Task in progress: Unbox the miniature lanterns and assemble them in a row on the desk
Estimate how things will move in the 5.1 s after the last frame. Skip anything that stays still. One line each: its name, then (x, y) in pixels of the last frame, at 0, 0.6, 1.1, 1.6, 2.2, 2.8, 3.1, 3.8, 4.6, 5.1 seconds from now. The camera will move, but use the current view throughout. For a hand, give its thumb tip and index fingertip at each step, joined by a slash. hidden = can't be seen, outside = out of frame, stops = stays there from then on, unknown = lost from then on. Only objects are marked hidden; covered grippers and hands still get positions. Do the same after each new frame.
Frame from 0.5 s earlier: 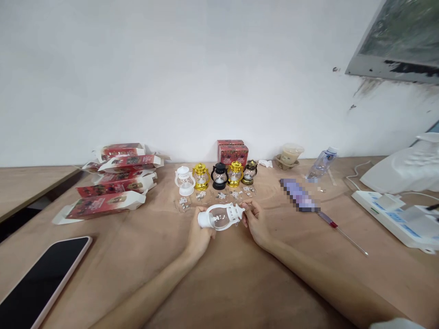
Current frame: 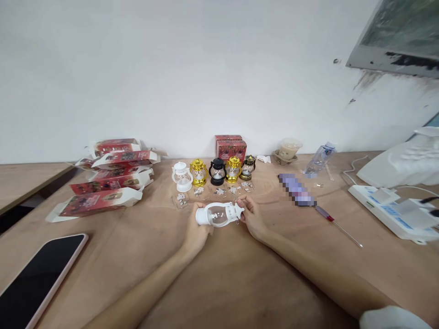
white miniature lantern: (218, 214) (191, 197) (199, 199) (208, 216) (189, 223) (155, 202) (146, 200) (149, 201) (165, 204) (181, 218)
left hand: (209, 231)/(204, 213) (198, 210)/(183, 207) (205, 207)/(190, 199) (215, 223)/(211, 209) (198, 227)/(204, 218) (162, 204)/(152, 195) (156, 202)/(141, 193) (159, 203)/(145, 194) (168, 206)/(160, 196) (186, 218)/(188, 206)
right hand: (237, 200)/(238, 207) (240, 208)/(238, 210) (208, 244)/(203, 232) (220, 233)/(220, 213) (210, 227)/(205, 229) (196, 221)/(195, 225) (200, 226)/(194, 229) (184, 209)/(187, 209) (185, 199)/(183, 200) (190, 217)/(189, 219)

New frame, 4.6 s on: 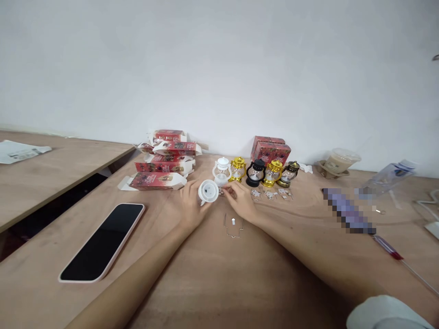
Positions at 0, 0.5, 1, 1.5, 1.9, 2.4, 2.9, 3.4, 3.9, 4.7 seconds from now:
white miniature lantern: (208, 192) (222, 209) (224, 209) (225, 211) (224, 210) (225, 208) (224, 204) (228, 215) stops
left hand: (210, 195)/(205, 183) (225, 210)/(228, 199) (226, 211)/(227, 198) (227, 213)/(230, 198) (228, 212)/(229, 199) (227, 209)/(228, 195) (223, 205)/(225, 191) (230, 218)/(234, 204) stops
right hand: (225, 191)/(222, 192) (232, 210)/(230, 212) (232, 212)/(230, 207) (234, 213)/(231, 213) (232, 213)/(230, 215) (239, 211)/(234, 212) (236, 225)/(236, 229) (239, 217)/(239, 216) (240, 215)/(237, 215) (240, 217)/(236, 213)

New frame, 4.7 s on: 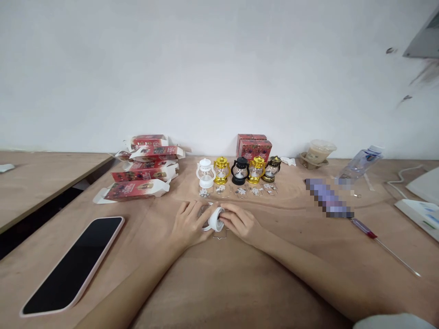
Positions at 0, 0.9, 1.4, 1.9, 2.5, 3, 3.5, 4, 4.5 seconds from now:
white miniature lantern: (213, 218) (213, 213) (213, 213) (214, 213) (214, 214) (213, 213) (198, 202) (199, 201) (194, 198)
left hand: (214, 220)/(217, 204) (214, 217)/(213, 206) (212, 217)/(213, 208) (214, 218)/(213, 208) (214, 217)/(213, 208) (213, 216)/(214, 206) (202, 205)/(210, 201) (199, 207)/(213, 203) (197, 207)/(209, 202)
right hand: (224, 219)/(219, 215) (227, 212)/(222, 211) (228, 213)/(223, 214) (228, 213)/(223, 214) (227, 212)/(224, 214) (226, 212)/(228, 218) (221, 221)/(225, 226) (220, 223)/(218, 221) (215, 244)/(208, 231)

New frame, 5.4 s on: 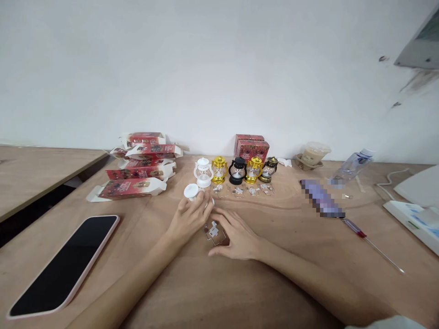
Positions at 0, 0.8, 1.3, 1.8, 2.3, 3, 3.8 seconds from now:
white miniature lantern: (197, 196) (205, 181) (202, 191) stops
thin wire lantern handle: (213, 238) (213, 238) (209, 235) (210, 233) (207, 231) (205, 225) (205, 225)
small white battery cover: (213, 231) (213, 231) (213, 231) (213, 228) (205, 225) stops
left hand: (202, 207)/(212, 202) (209, 198)/(224, 192) (212, 241)/(203, 229) (205, 234)/(209, 223) (204, 234)/(205, 227) (210, 247)/(222, 240) (234, 283)/(249, 277)
right hand: (208, 257)/(208, 217) (214, 248)/(209, 219) (218, 240)/(214, 223) (219, 238)/(214, 225) (218, 238)/(216, 237) (239, 204)/(230, 195) (246, 155)/(246, 144)

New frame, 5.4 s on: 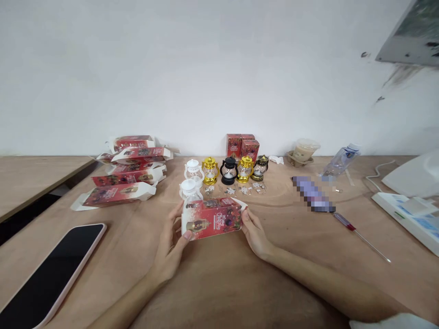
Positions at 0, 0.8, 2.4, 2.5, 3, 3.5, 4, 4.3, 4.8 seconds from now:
red lantern box: (212, 218) (192, 212) hidden (164, 145) (190, 159) (198, 158) (192, 155) (187, 155) (176, 159)
black miniature lantern: hidden hidden (224, 205) (220, 207) (217, 212) stops
left hand: (185, 225)/(180, 202) (168, 212)/(173, 207) unknown

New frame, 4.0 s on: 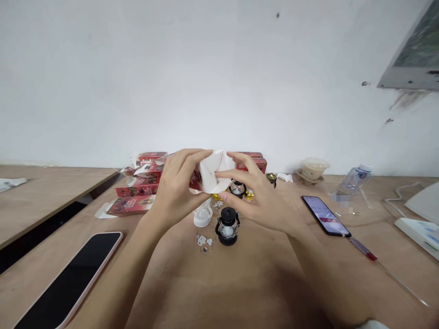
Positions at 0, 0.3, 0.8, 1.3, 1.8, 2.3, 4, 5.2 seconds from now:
red lantern box: (207, 173) (203, 172) (193, 176) (202, 191) (203, 183) (221, 175) hidden (129, 191)
black miniature lantern: (228, 226) (228, 226) (228, 226) (228, 226) (228, 226) (228, 226) (225, 222) (213, 179)
left hand: (213, 183)/(213, 154) (209, 186)/(208, 155) (203, 192)/(204, 157) (208, 191)/(215, 176) (202, 187)/(199, 182) (231, 201)/(224, 154) unknown
right hand: (222, 194)/(213, 178) (220, 196)/(209, 172) (218, 198)/(216, 161) (217, 197)/(219, 178) (224, 186)/(231, 154) (213, 192)/(265, 132) (231, 216)/(225, 211) (217, 193)/(224, 194)

